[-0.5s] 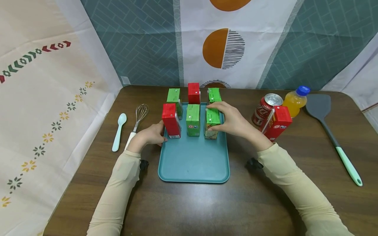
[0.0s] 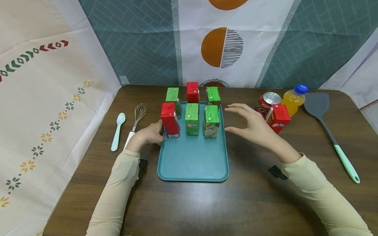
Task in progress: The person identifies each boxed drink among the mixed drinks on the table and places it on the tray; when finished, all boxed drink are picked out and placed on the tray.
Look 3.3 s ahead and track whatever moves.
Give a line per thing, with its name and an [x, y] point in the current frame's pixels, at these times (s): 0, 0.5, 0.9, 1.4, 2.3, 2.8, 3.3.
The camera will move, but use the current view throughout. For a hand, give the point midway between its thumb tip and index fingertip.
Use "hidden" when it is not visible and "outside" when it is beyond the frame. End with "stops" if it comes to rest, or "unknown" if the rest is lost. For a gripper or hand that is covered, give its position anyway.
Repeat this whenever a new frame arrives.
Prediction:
red drink box with straw: [278, 119] [278, 119] [278, 119] [275, 125] [239, 142] [193, 146] hidden
right hand: [225, 120] [260, 118] [273, 116] [275, 118] [237, 136] [189, 141] unknown

